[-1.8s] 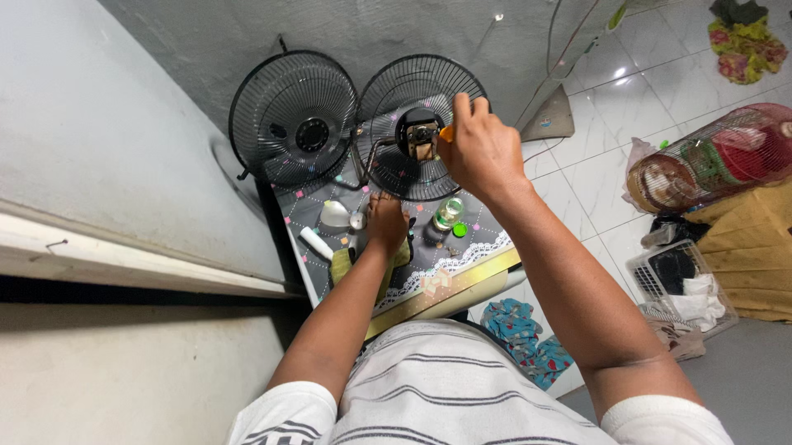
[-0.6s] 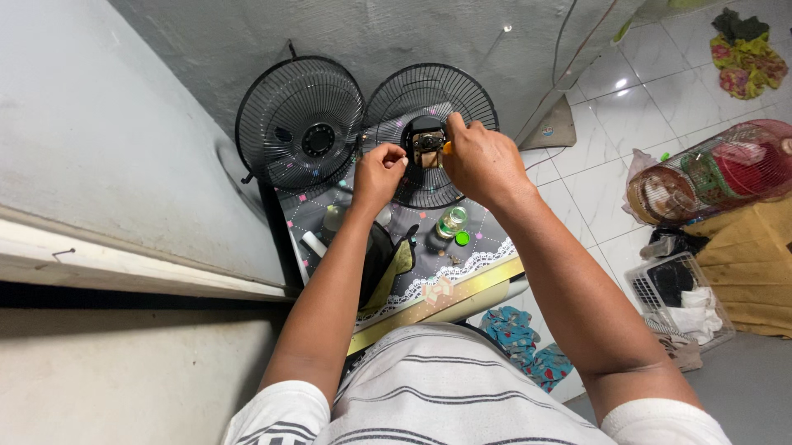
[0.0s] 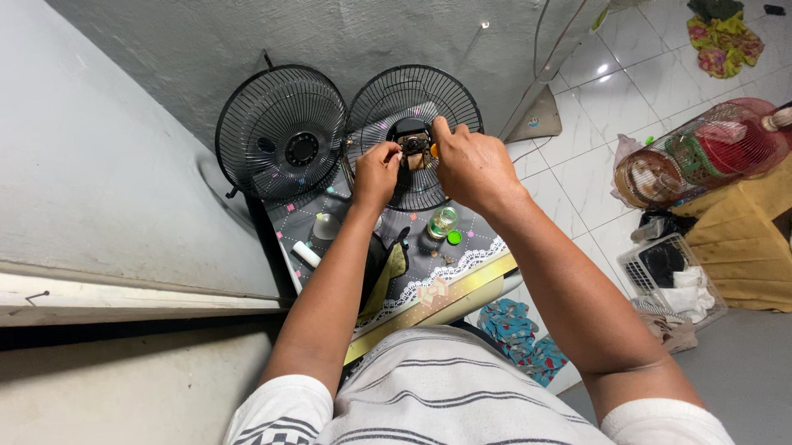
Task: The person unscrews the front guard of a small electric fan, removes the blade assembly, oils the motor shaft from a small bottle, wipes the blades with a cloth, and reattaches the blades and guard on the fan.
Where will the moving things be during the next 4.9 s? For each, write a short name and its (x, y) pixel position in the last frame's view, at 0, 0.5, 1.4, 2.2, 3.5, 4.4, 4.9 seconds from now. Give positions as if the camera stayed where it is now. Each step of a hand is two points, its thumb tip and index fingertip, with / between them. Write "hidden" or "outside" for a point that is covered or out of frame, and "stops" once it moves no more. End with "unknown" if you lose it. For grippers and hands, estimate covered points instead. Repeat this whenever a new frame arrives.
left hand: (401, 151)/(400, 144) (406, 152)/(404, 144) (426, 149)/(429, 135) (426, 151)/(433, 140) (424, 143)/(431, 147) stops
right hand: (445, 161)/(447, 137) (437, 152)/(449, 133) (429, 153)/(446, 150) (440, 152)/(446, 135) (422, 143)/(450, 147) (440, 169)/(436, 148) (439, 155)/(448, 153)

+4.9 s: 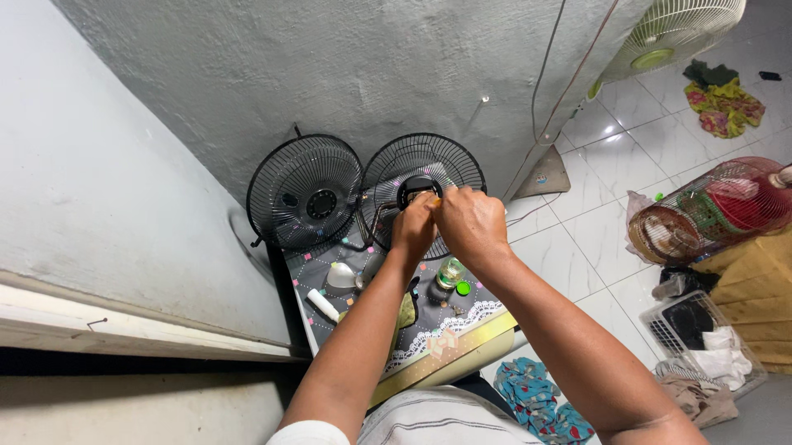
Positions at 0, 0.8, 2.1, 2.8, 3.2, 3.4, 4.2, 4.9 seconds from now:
orange-handled screwdriver: (436, 201) (442, 214) (435, 230) (434, 228) (417, 215) (414, 217) (413, 213) hidden
left hand: (438, 200)/(443, 203) (415, 215)/(405, 184) (426, 227)/(427, 210) (427, 231)/(423, 207) (417, 221)/(422, 205) (422, 216)/(429, 201) (417, 220)/(414, 200) (399, 219)/(395, 208)
right hand: (446, 210)/(455, 209) (445, 214)/(450, 195) (444, 246)/(444, 228) (442, 246)/(445, 225) (421, 226)/(422, 217) (424, 228)/(420, 207) (406, 225)/(429, 219) (389, 225)/(405, 219)

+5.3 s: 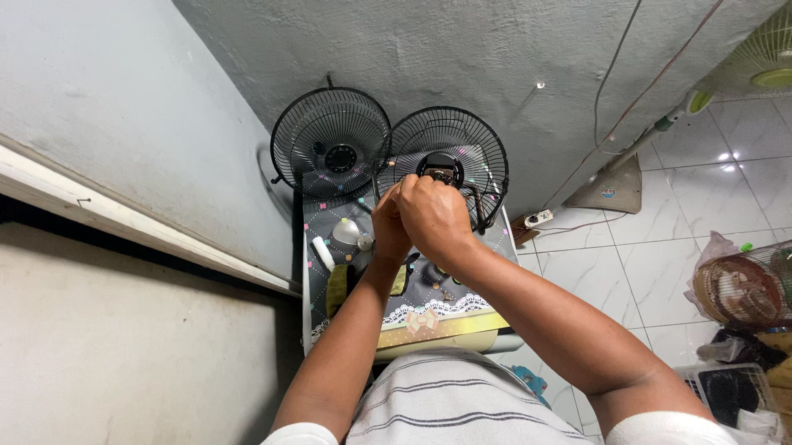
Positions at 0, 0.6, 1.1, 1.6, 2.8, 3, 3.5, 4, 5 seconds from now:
left hand: (423, 201)/(415, 189) (414, 185)/(418, 188) (433, 185)/(419, 174) (431, 192)/(422, 183) (422, 172)/(403, 192) (423, 183)/(409, 189) (423, 166)/(408, 178) (430, 193)/(421, 181) (419, 180)/(419, 180)
right hand: (416, 205)/(420, 194) (409, 199)/(417, 188) (493, 157)/(510, 143) (493, 171)/(499, 163) stops

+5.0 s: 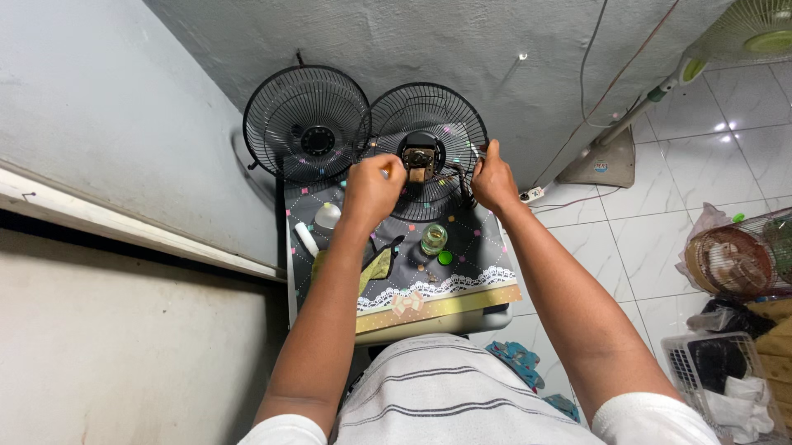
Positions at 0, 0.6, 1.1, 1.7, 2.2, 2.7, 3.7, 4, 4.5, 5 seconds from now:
orange-handled screwdriver: (387, 171) (386, 171) (382, 168) (386, 168) (394, 167) (402, 176) (391, 166) (401, 169) (395, 168) (398, 183)
left hand: (401, 160)/(402, 161) (401, 155)/(396, 163) (398, 147)/(390, 168) (392, 147)/(386, 158) (402, 172)/(388, 168) (411, 173)/(409, 172) (392, 140)/(369, 161) (411, 175)/(393, 177) (397, 170)/(388, 180) (398, 179)/(401, 189)

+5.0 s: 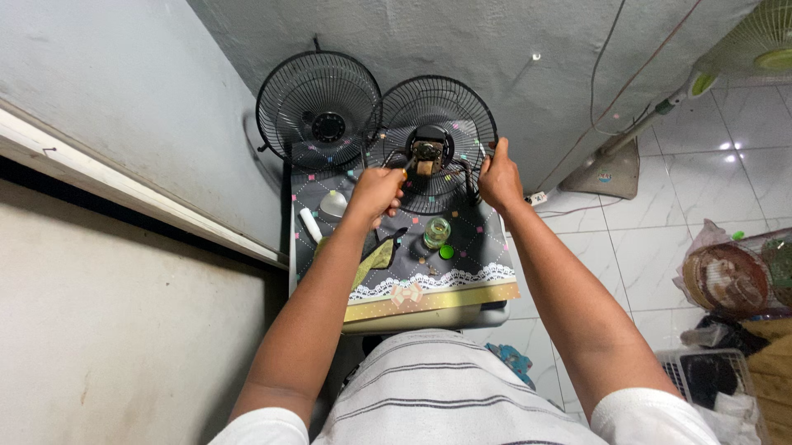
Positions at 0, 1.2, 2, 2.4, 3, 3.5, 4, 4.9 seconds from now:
orange-handled screwdriver: (403, 177) (396, 187) (401, 196) (397, 194) (402, 201) (407, 187) (406, 190) (404, 203)
left hand: (404, 172)/(407, 183) (407, 164)/(421, 169) (413, 183)/(420, 186) (410, 172)/(423, 174) (413, 177)/(432, 187) (420, 189)/(414, 189) (418, 190)/(416, 181) (421, 180)/(420, 192)
right hand: (484, 150)/(493, 136) (480, 138)/(476, 128) (488, 149)/(484, 135) stops

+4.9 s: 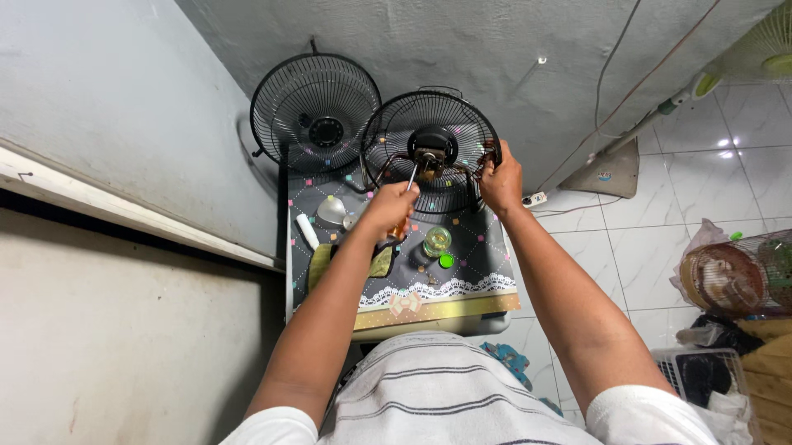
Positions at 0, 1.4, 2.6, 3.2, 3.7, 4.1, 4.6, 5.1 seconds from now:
orange-handled screwdriver: (403, 208) (383, 235) (392, 248) (392, 248) (392, 248) (392, 242) (391, 268) (391, 266)
black fan body with motor and rear guard: (432, 151) (431, 150) (431, 152) (430, 153) (430, 155) (431, 155) (434, 156) (464, 127)
left hand: (421, 184)/(420, 195) (389, 212)/(383, 217) (433, 163)/(422, 173) (430, 169)/(423, 183) (405, 188)/(395, 200) (400, 214)/(395, 218) (401, 240)/(390, 242) (448, 166)/(431, 136)
right hand: (491, 155)/(486, 138) (490, 154)/(485, 137) (490, 155)/(488, 134) (489, 156)/(486, 138) (477, 157)/(478, 146) (482, 153)/(478, 149) (491, 146)/(482, 149) (512, 147)/(523, 136)

